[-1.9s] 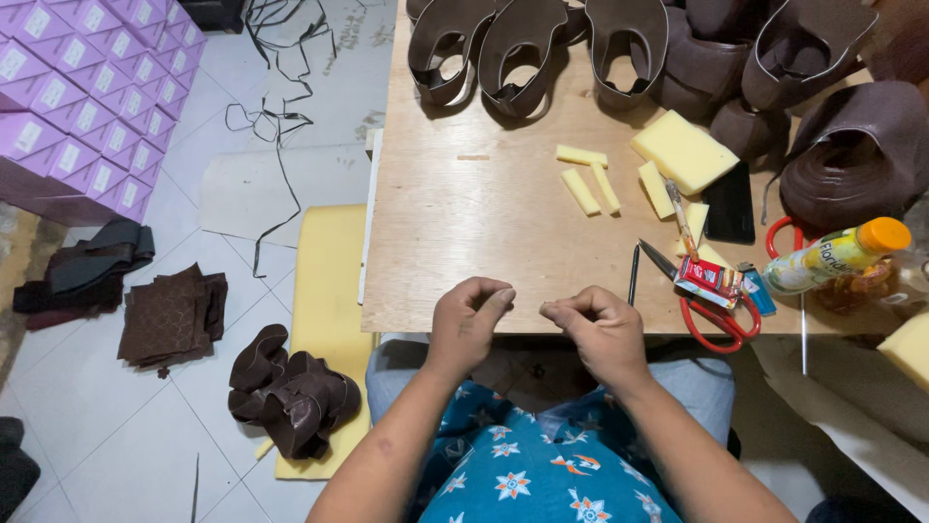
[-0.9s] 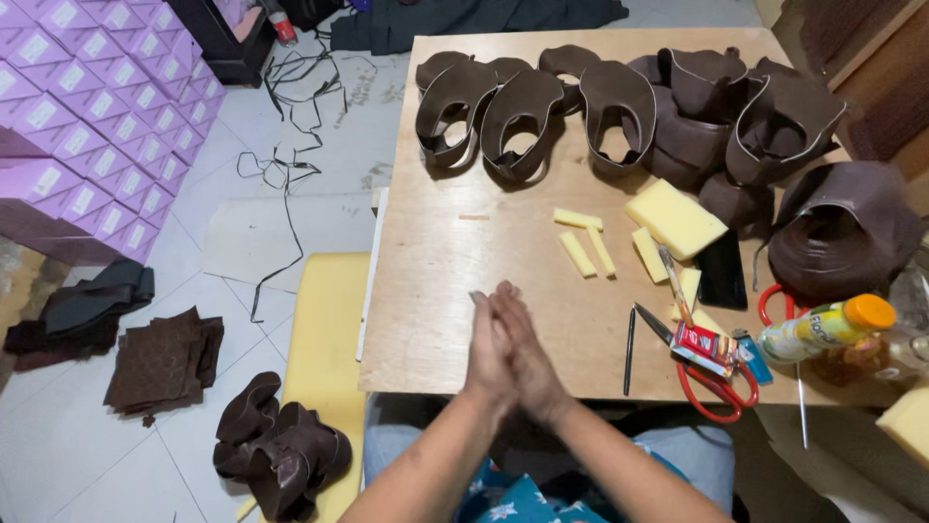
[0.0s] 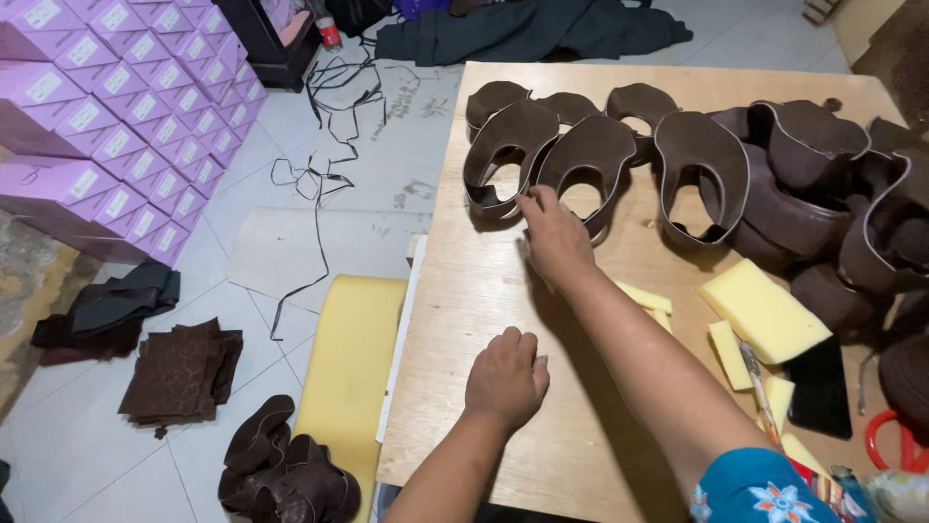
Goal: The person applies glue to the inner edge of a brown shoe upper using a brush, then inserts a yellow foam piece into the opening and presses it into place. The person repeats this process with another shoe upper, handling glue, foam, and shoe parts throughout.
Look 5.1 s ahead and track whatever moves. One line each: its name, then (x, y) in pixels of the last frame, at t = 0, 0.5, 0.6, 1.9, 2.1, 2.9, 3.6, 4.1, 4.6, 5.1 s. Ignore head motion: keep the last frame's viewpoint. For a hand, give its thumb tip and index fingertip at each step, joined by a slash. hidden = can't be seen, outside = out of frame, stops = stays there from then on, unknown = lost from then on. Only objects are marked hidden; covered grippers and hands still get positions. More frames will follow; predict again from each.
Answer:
brown shoe upper: (508, 160) (506, 176) (494, 212) (479, 260) stops
brown shoe upper: (495, 105) (495, 105) (495, 105) (486, 139) (520, 275) (550, 369) (561, 416) stops
left hand: (544, 361)/(530, 356) (534, 349)/(523, 347) (533, 354)/(524, 353) (532, 352)/(523, 354) (535, 363)/(524, 364) (538, 377)/(523, 368) (514, 425)/(514, 399) (510, 425)/(513, 411) (512, 412)/(514, 397) (496, 417)/(493, 404)
right hand: (527, 231)/(521, 201) (514, 215)/(510, 198) (509, 252)/(502, 235) (520, 143)/(519, 131) (601, 297)/(598, 285) (631, 474)/(631, 458) outside/(660, 503) outside (520, 511)/outside outside

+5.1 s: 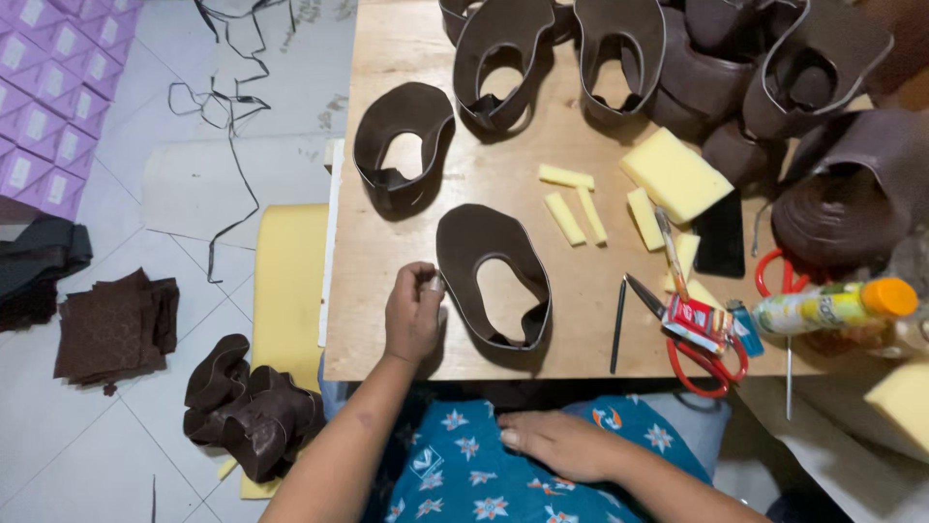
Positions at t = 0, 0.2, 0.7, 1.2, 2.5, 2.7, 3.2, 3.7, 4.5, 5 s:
brown shoe upper: (493, 279) (493, 279) (493, 272) (469, 285) (464, 316) (465, 315) (466, 316) (465, 305) (481, 308) (483, 308)
yellow foam strip: (563, 218) (563, 218) (563, 218) (563, 218) (563, 218) (562, 212) (557, 212) (521, 279) (543, 280) (556, 244)
left hand: (435, 284)/(432, 275) (437, 276)/(430, 267) (460, 303)/(432, 292) (369, 285)/(380, 284) (499, 306)/(489, 293) (498, 303)/(483, 293) (503, 309)/(485, 297) (510, 304)/(494, 288) (533, 299)/(524, 287) (532, 310)/(525, 285)
right hand: (505, 433)/(503, 422) (547, 328)/(569, 320) (562, 318)/(563, 297) (560, 295)/(561, 275) (538, 276)/(541, 257) (563, 236)/(569, 225) (547, 225)/(563, 205) (534, 294)/(537, 284) (548, 288)/(553, 282) (551, 260)/(567, 254)

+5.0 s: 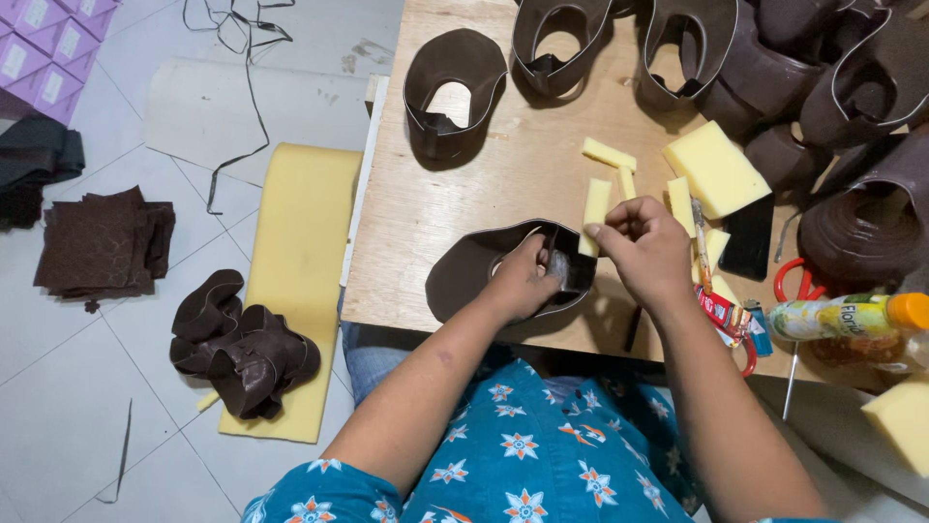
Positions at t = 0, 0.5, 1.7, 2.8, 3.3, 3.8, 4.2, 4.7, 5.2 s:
yellow foam strip: (594, 216) (564, 258) (570, 253) (569, 256) (575, 267) (576, 269) (578, 265) (578, 268) (567, 270)
right hand: (592, 230)/(608, 226) (575, 270)/(582, 264) (585, 267)/(590, 266) (576, 263)/(583, 261) (577, 273)/(593, 284) (586, 282)/(597, 279) (576, 291)/(607, 248) (576, 283)/(595, 245) (571, 264)/(565, 241)

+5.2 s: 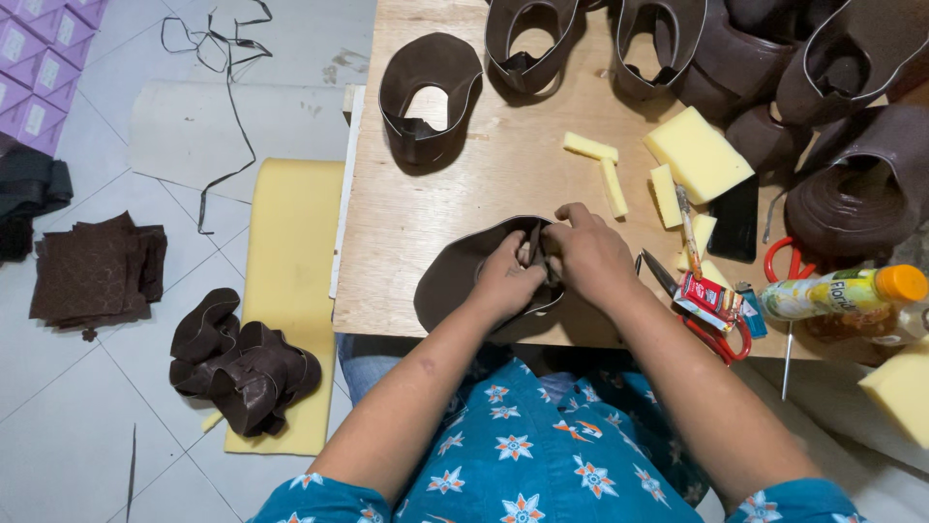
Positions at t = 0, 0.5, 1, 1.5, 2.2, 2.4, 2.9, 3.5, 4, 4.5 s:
left hand: (541, 270)/(533, 237) (541, 275)/(520, 234) (540, 276)/(517, 231) (543, 273)/(546, 243) (539, 273)/(524, 229) (539, 274)/(521, 232) (542, 277)/(535, 253) (553, 278)/(539, 256) (542, 261)/(528, 255) (550, 264)/(532, 243)
right hand: (557, 260)/(549, 238) (563, 247)/(558, 241) (568, 236)/(568, 222) (552, 258)/(566, 241) (565, 257)/(570, 242) (572, 277)/(572, 261) (557, 268)/(567, 269) (561, 266)/(566, 255) (558, 258)/(549, 245) (561, 258)/(584, 241)

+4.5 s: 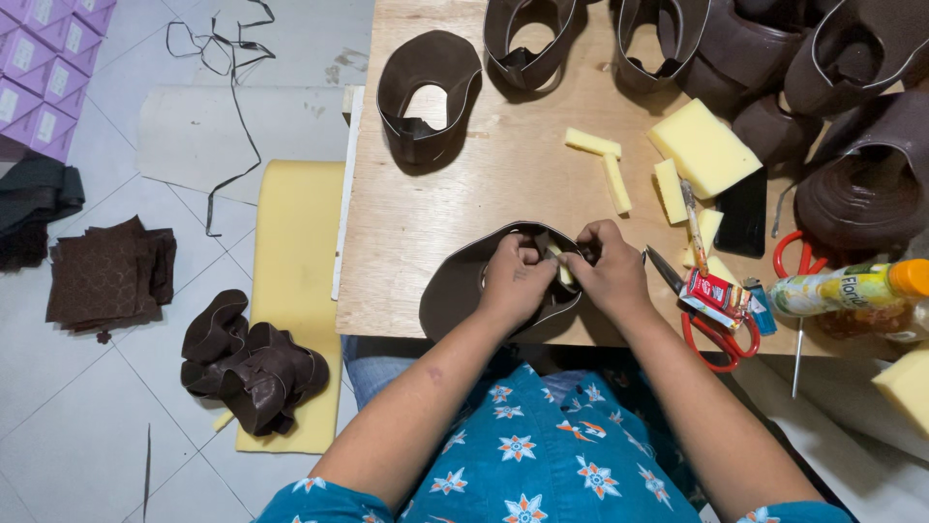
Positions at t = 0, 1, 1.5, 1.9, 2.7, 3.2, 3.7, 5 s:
thin metal rod tool: (797, 357) (797, 357) (797, 357) (797, 357) (807, 340) (808, 362) (652, 293) (563, 303)
left hand: (552, 262)/(534, 241) (562, 268)/(554, 266) (547, 269)/(550, 261) (551, 261)/(539, 268) (542, 261)/(551, 258) (545, 249)/(554, 254) (549, 262)/(544, 249) (531, 201)/(545, 218)
right hand: (563, 256)/(587, 239) (585, 257)/(588, 240) (568, 269)/(574, 246) (571, 259)/(574, 242) (804, 347)/(826, 351) (808, 401)/(805, 392) (692, 353)/(684, 324) (576, 365)/(569, 362)

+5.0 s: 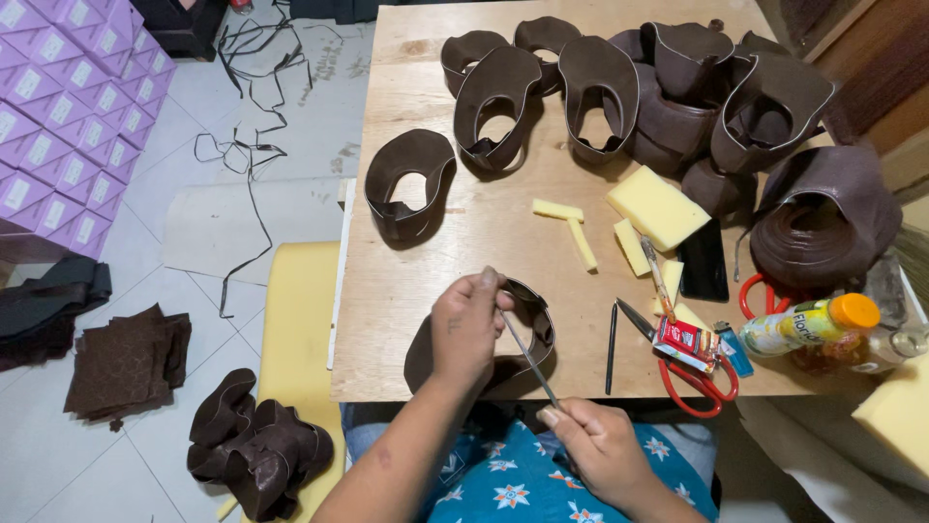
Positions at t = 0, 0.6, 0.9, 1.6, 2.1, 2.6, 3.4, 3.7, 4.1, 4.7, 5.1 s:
thin metal rod tool: (528, 357) (551, 356) (546, 335) (534, 364) (536, 356) (531, 356) (549, 361) (544, 368) (565, 365) (597, 357) (593, 364)
left hand: (491, 269)/(506, 283) (537, 304)/(546, 319) (559, 349)/(564, 345) (527, 333)/(529, 319) (528, 324)/(527, 313) (501, 310)/(517, 322) (551, 353)/(552, 335) (531, 309)/(542, 339) (568, 303)/(568, 341) (598, 319)/(602, 311) (598, 309)/(597, 335)
right hand: (551, 417)/(546, 415) (570, 407)/(560, 414) (557, 392)/(551, 405) (542, 403)/(528, 396) (544, 382)/(538, 375) (545, 384)/(527, 396) (557, 394)/(552, 394) (549, 398)/(548, 418) (562, 401)/(555, 412) (588, 382)/(583, 391) (589, 397)/(573, 399)

